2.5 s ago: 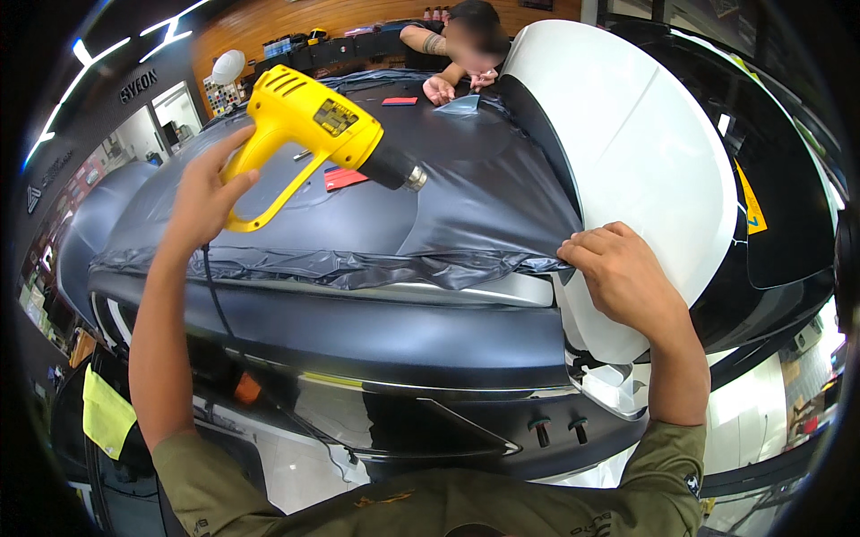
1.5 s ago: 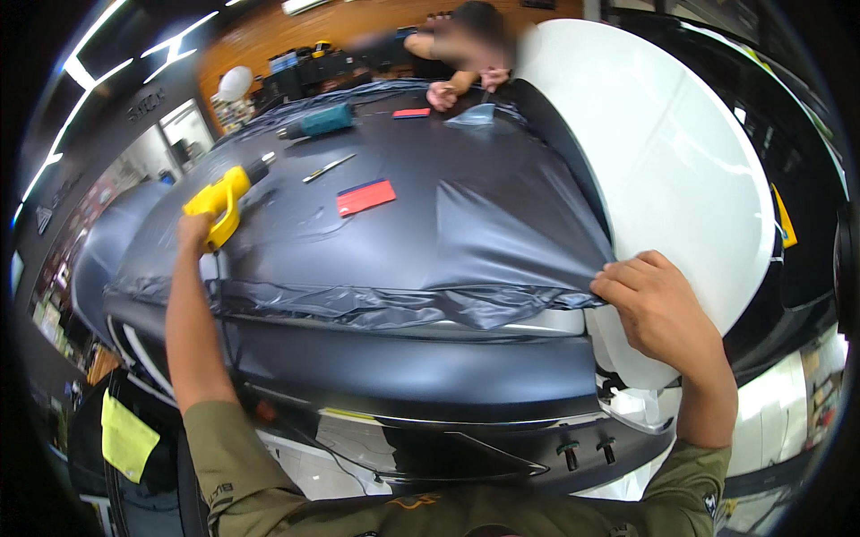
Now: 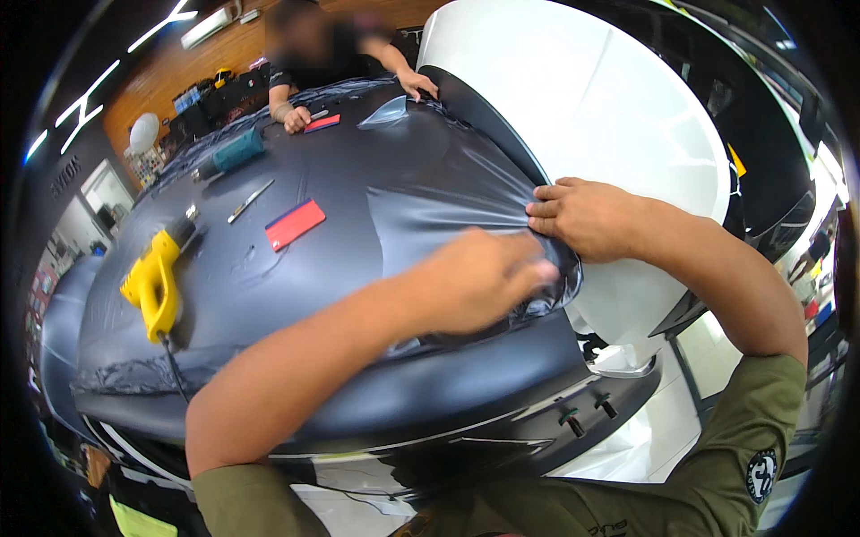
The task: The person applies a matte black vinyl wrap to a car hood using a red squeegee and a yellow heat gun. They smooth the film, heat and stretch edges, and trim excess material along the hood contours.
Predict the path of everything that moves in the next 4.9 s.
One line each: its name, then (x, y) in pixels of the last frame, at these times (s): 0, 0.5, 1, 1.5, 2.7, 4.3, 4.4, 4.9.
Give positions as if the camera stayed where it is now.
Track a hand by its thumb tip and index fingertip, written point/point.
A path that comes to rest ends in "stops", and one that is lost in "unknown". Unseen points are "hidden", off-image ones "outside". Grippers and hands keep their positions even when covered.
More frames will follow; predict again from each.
red squeegee with blue edge: (294, 224) (294, 224) (294, 224) (294, 224) (294, 224) (464, 207) (426, 143) (475, 178)
matte black vinyl wrap sheet: (336, 255) (368, 215) (367, 210) (380, 210) (318, 245) hidden hidden (326, 240)
left hand: (528, 285)/(525, 251) (496, 257)/(498, 196) (532, 256)/(512, 205) (545, 260)/(525, 210) (549, 272)/(535, 225) unknown
right hand: (561, 231)/(535, 216) (589, 266)/(551, 241) (593, 274)/(561, 253) (585, 280)/(562, 260) (530, 223)/(512, 200) (473, 182)/(451, 194) (442, 141)/(418, 150) (488, 166)/(473, 175)

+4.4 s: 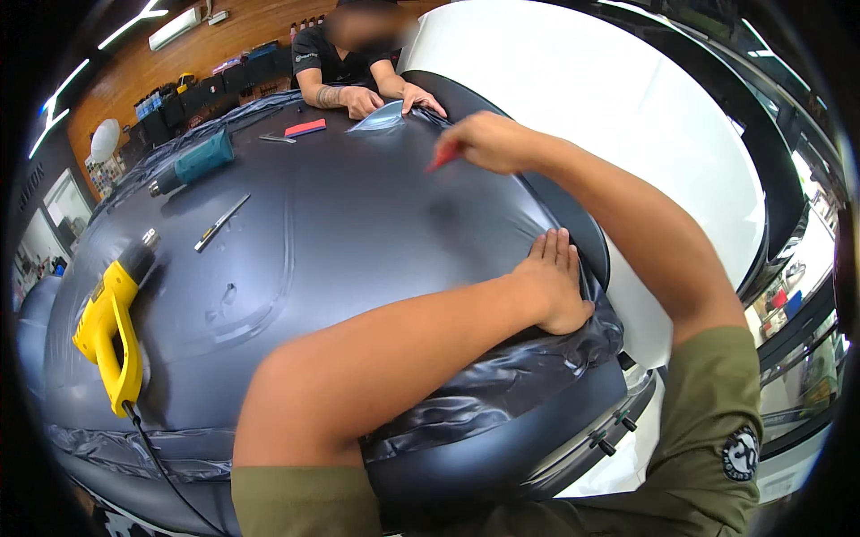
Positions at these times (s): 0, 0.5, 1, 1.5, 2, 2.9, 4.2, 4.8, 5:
red squeegee with blue edge: (445, 157) (493, 199) (411, 165) (421, 158) (431, 144) (471, 198) (441, 216) (525, 301) (434, 211)
matte black vinyl wrap sheet: hidden (329, 270) (325, 272) (327, 261) (331, 260) (380, 288) (255, 324) (271, 334) (296, 321)
right hand: (469, 156)/(439, 164) (512, 187)/(494, 196) (431, 177)/(436, 175) (439, 158)/(441, 155) (440, 144)/(437, 139) (502, 203)/(478, 199) (459, 238)/(437, 234) (535, 304)/(516, 309) (470, 229)/(439, 223)

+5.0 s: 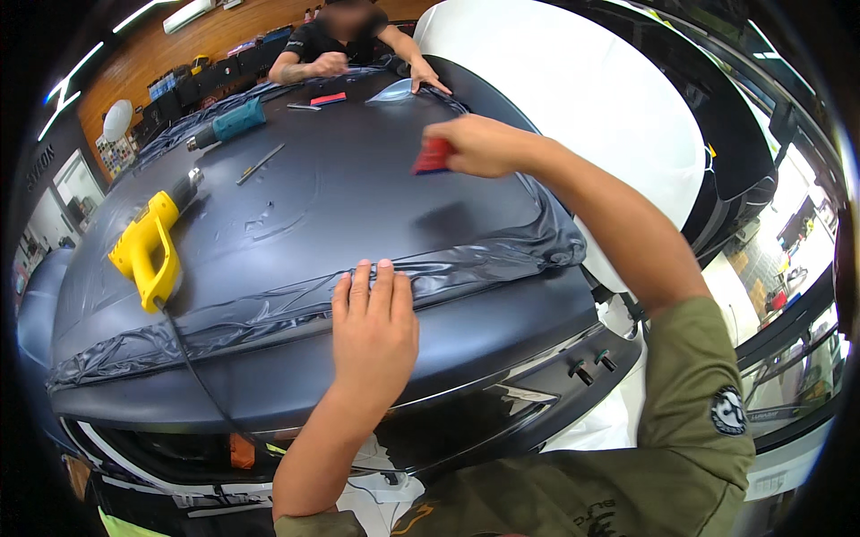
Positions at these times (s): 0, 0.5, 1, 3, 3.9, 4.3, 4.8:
yellow heat gun: (148, 238) (148, 238) (148, 238) (186, 185) (388, 126) (379, 120) (446, 123)
red squeegee with blue edge: (433, 156) (523, 229) (534, 178) (493, 484) stops
matte black vinyl wrap sheet: (329, 208) (359, 209) (391, 210) (359, 213) (366, 231) (311, 266) (335, 257)
left hand: (398, 306)/(399, 277) (403, 311)/(403, 281) (532, 254)/(523, 234) (158, 247)/(150, 237) (317, 193)/(296, 162) (315, 204)/(282, 163) (341, 213)/(302, 157)
right hand: (459, 165)/(436, 162) (546, 221)/(528, 226) (597, 193)/(591, 174) (555, 213)/(553, 196) (567, 221)/(563, 200) (562, 218)/(558, 198) (555, 218)/(550, 196)

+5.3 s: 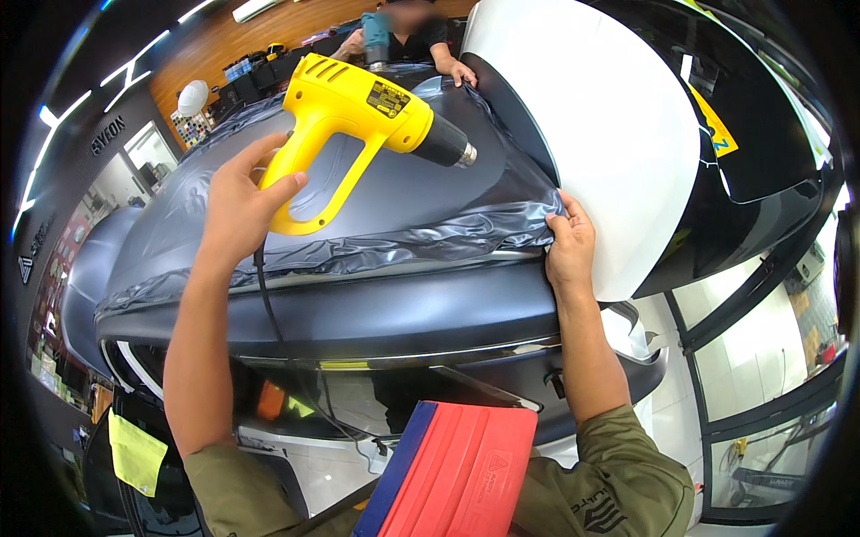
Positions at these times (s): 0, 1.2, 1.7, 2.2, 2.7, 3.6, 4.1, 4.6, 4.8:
yellow heat gun: (345, 115) (192, 178) (199, 202) stops
matte black vinyl wrap sheet: (356, 205) (324, 204) (376, 179) (394, 184) (358, 186) (375, 190) (370, 193) (350, 195) (351, 183)
left hand: (298, 178)/(284, 143) (186, 202)/(187, 205) (186, 216)/(187, 220) (370, 218)/(353, 164) (528, 238)/(526, 224) (519, 263)/(526, 232) (528, 263)/(532, 233) (549, 278)/(537, 229) (543, 281)/(540, 242)
right hand: (548, 213)/(548, 189) (564, 221)/(565, 192) (554, 230)/(543, 210) (573, 213)/(559, 199) (568, 205)/(533, 201) (566, 231)/(558, 231) (565, 243)/(571, 246) (557, 214)/(557, 207) (540, 198)/(549, 202)

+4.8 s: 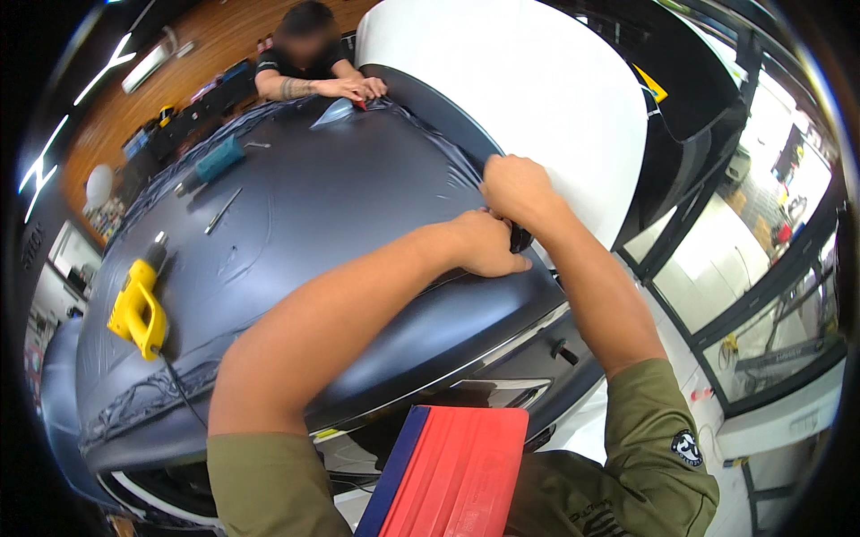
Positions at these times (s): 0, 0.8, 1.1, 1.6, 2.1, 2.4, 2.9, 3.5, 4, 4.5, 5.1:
red squeegee with blue edge: (447, 475) (447, 475) (447, 475) (447, 475) (447, 475) (447, 475) (447, 475) (433, 127) (429, 167) (469, 175) (473, 172)
matte black vinyl wrap sheet: (296, 228) (296, 219) (301, 209) (345, 189) (348, 185) (336, 190) (312, 216) (314, 228) (299, 239) (293, 238) (301, 235)
left hand: (523, 265)/(503, 230) (462, 162)/(473, 147) (465, 160)/(463, 149) (462, 220)/(456, 185) (517, 227)/(494, 183) (524, 240)/(502, 194) (528, 249)/(495, 195) (532, 243)/(502, 199) (533, 242)/(500, 198) (531, 240)/(519, 218) (538, 250)/(527, 235)
right hand: (492, 188)/(500, 189) (492, 172)/(496, 169) (494, 190)/(506, 186) (507, 182)/(504, 169) (522, 185)/(518, 181) (526, 195)/(522, 187) (557, 229)/(553, 203) (456, 130)/(449, 117) (447, 160)/(431, 166) (485, 180)/(462, 181) (492, 180)/(476, 174)

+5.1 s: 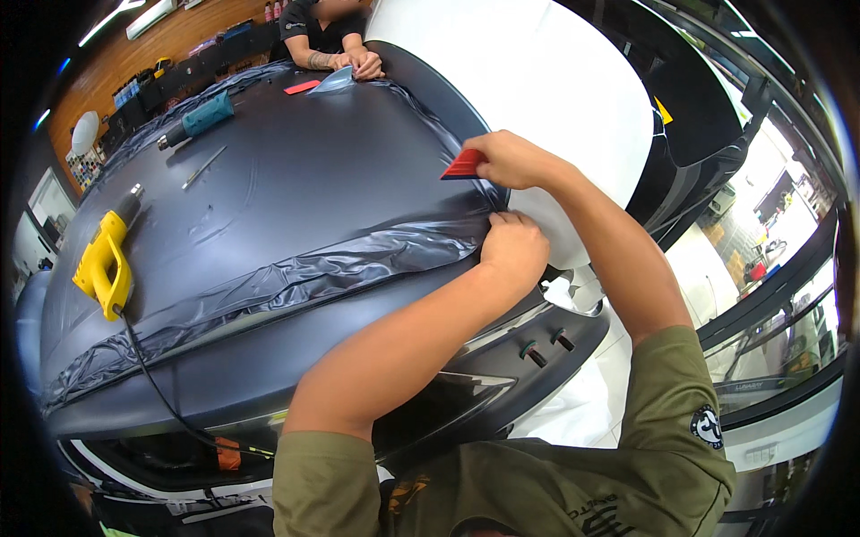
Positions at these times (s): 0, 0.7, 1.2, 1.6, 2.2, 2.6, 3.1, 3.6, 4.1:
red squeegee with blue edge: (464, 164) (443, 167) (460, 175) (471, 196) (462, 175) (376, 438) (376, 412) stops
matte black vinyl wrap sheet: (282, 201) (292, 201) (279, 205) (276, 211) (277, 197) (327, 163) (315, 159) (347, 156) (355, 155)
left hand: (521, 251)/(512, 234) (516, 210)/(512, 204) (520, 214)/(516, 205) (524, 239)/(519, 230) (396, 199)/(406, 188) (437, 207)/(458, 198) (444, 205)/(476, 196) (448, 202)/(481, 173) (467, 207)/(498, 173)
right hand: (486, 173)/(471, 165) (460, 162)/(440, 160) (466, 170)/(455, 170) (472, 184)/(464, 185) (498, 182)/(474, 164) (479, 374)/(460, 335) (501, 197)/(504, 185) (511, 205)/(507, 201) (510, 215)/(506, 213)

